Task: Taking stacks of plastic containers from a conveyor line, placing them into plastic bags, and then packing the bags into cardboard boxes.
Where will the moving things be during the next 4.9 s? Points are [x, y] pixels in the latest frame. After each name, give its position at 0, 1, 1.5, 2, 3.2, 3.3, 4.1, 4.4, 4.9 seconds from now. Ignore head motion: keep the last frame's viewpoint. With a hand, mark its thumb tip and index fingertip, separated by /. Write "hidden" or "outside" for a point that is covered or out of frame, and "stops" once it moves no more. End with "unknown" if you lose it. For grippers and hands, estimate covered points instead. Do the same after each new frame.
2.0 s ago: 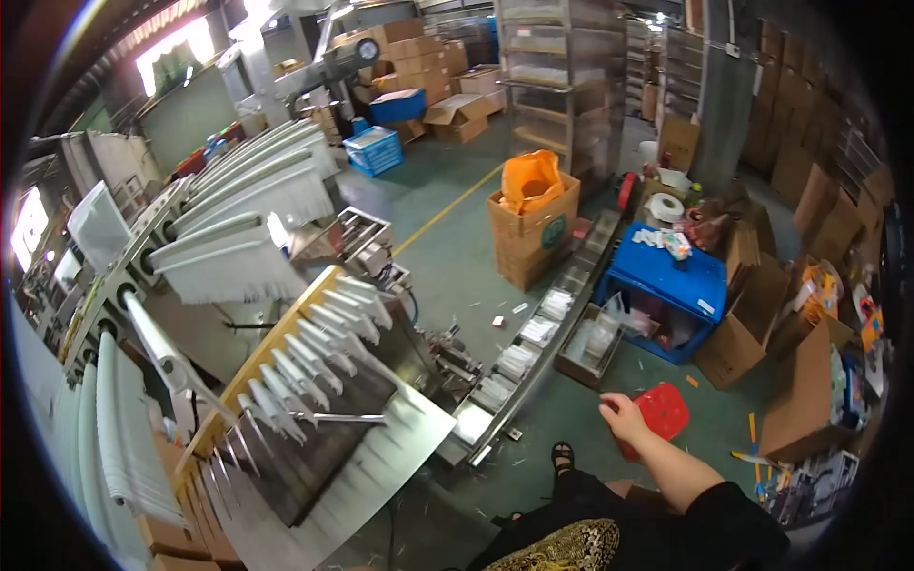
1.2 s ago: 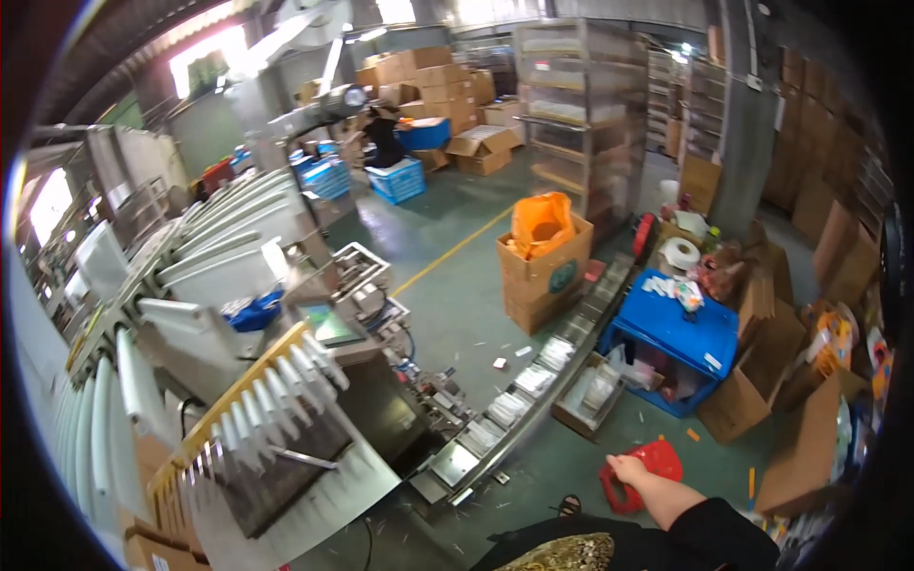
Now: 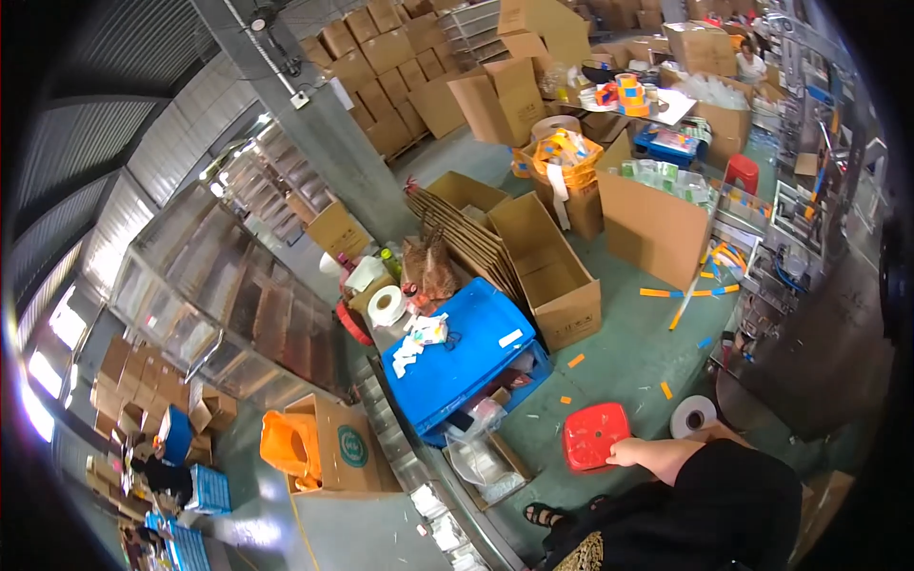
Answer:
left hand: [516, 568]/[504, 564] [465, 534]/[453, 525] [478, 502]/[466, 493] [543, 507]/[532, 515] [505, 487]/[490, 495] [504, 480]/[487, 490] [484, 470]/[488, 474] [492, 471]/[475, 473] [495, 476]/[478, 478]
right hand: [607, 462]/[614, 456] [539, 476]/[542, 475] [519, 414]/[522, 416] [521, 413]/[517, 409] [533, 395]/[520, 392] [533, 393]/[520, 390] [471, 418]/[471, 409] [468, 425]/[472, 408] [469, 427]/[468, 408]

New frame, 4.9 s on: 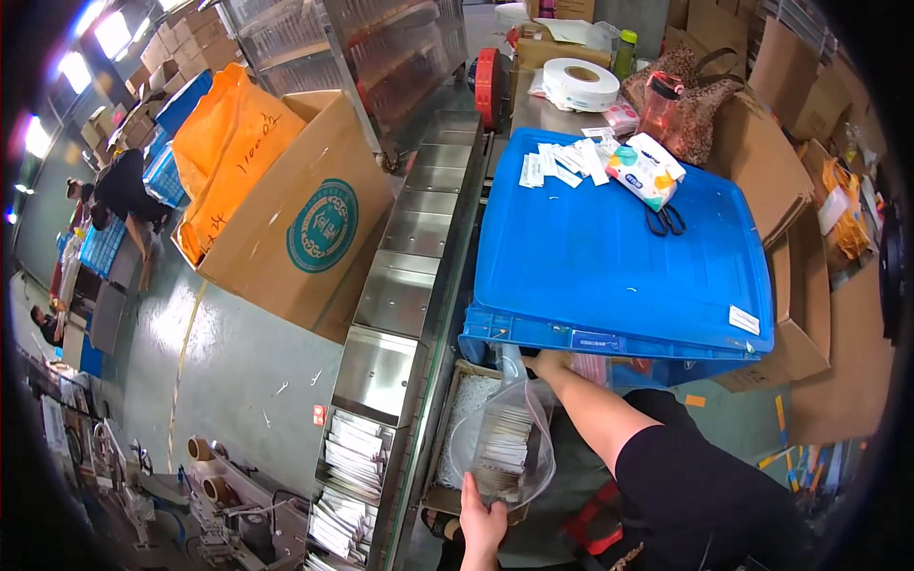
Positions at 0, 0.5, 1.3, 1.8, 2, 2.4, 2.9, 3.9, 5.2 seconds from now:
left hand: [500, 503]/[468, 476] [485, 503]/[453, 476] stops
right hand: [521, 360]/[546, 328] [524, 366]/[542, 331] [534, 350]/[547, 331] [553, 334]/[555, 322] stops

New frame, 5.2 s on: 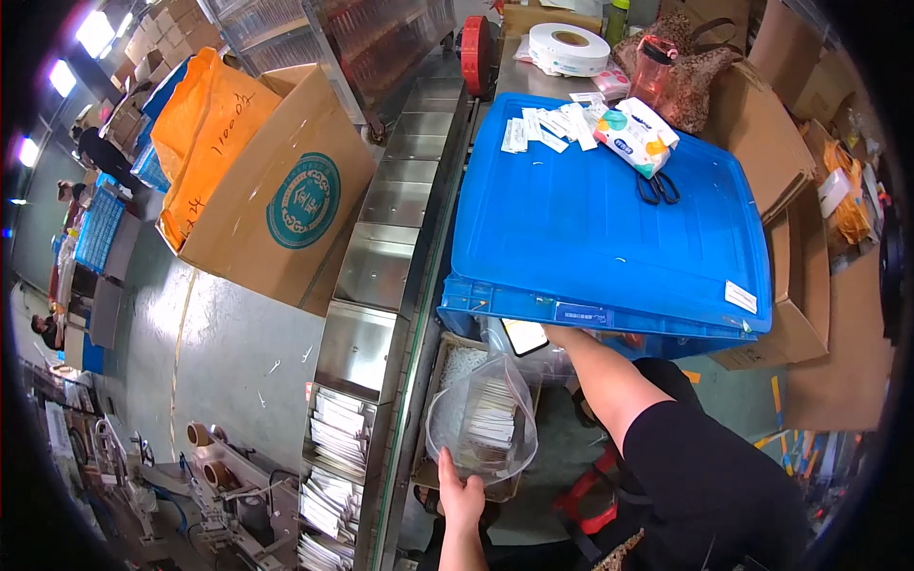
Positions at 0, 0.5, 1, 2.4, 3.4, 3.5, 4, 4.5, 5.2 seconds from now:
right hand: [543, 310]/[544, 294] [544, 307]/[548, 296] [547, 309]/[549, 295] [538, 320]/[541, 303] [542, 326]/[544, 306] [543, 325]/[545, 306] [544, 338]/[550, 310] [545, 330]/[554, 304] [544, 327]/[555, 318]

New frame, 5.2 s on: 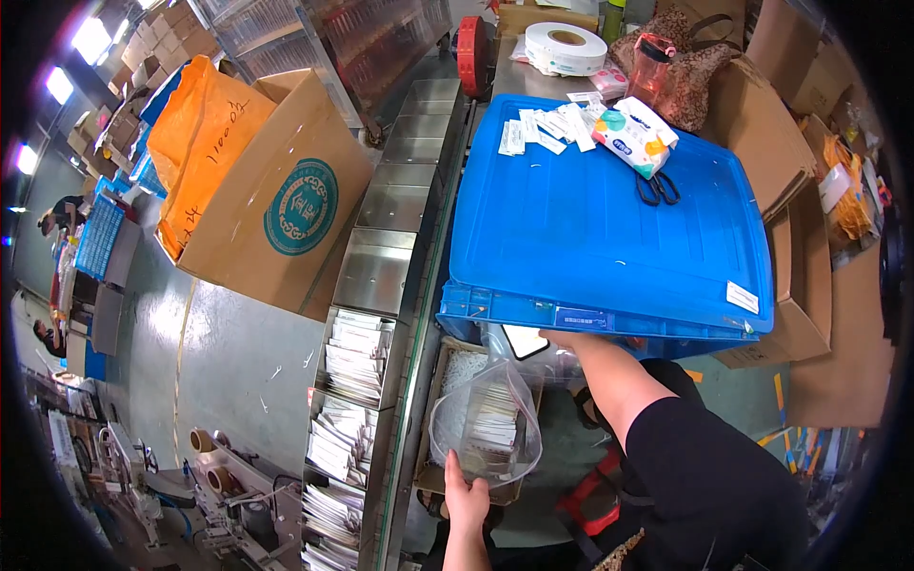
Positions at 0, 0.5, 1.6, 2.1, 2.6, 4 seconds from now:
right hand: [543, 330]/[554, 320] [552, 330]/[554, 299] [543, 340]/[556, 299] [539, 348]/[547, 315] [533, 330]/[546, 303] [534, 346]/[541, 311]

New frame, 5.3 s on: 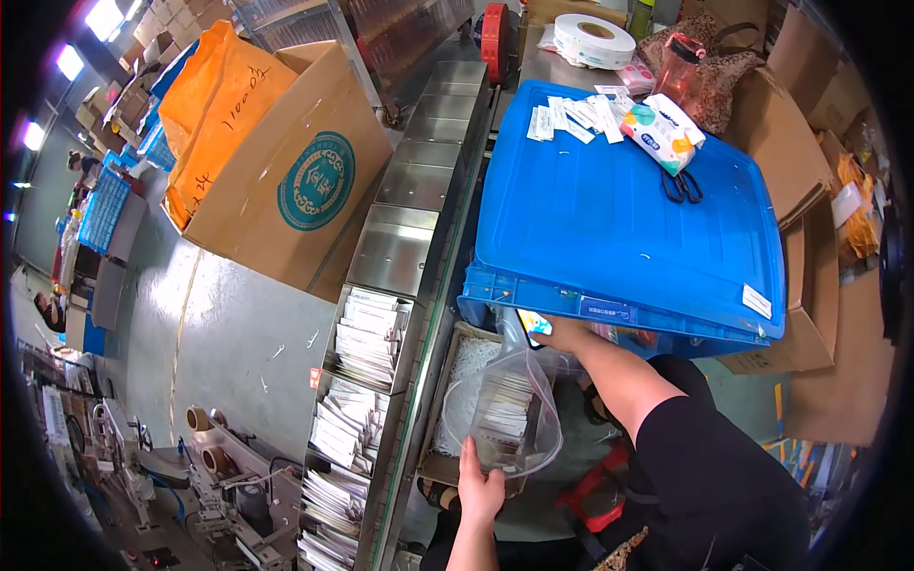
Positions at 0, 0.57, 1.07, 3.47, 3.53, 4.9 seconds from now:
right hand: [537, 334]/[543, 304] [535, 327]/[544, 297] [521, 330]/[527, 298] [554, 323]/[565, 291] [555, 331]/[565, 295] unknown

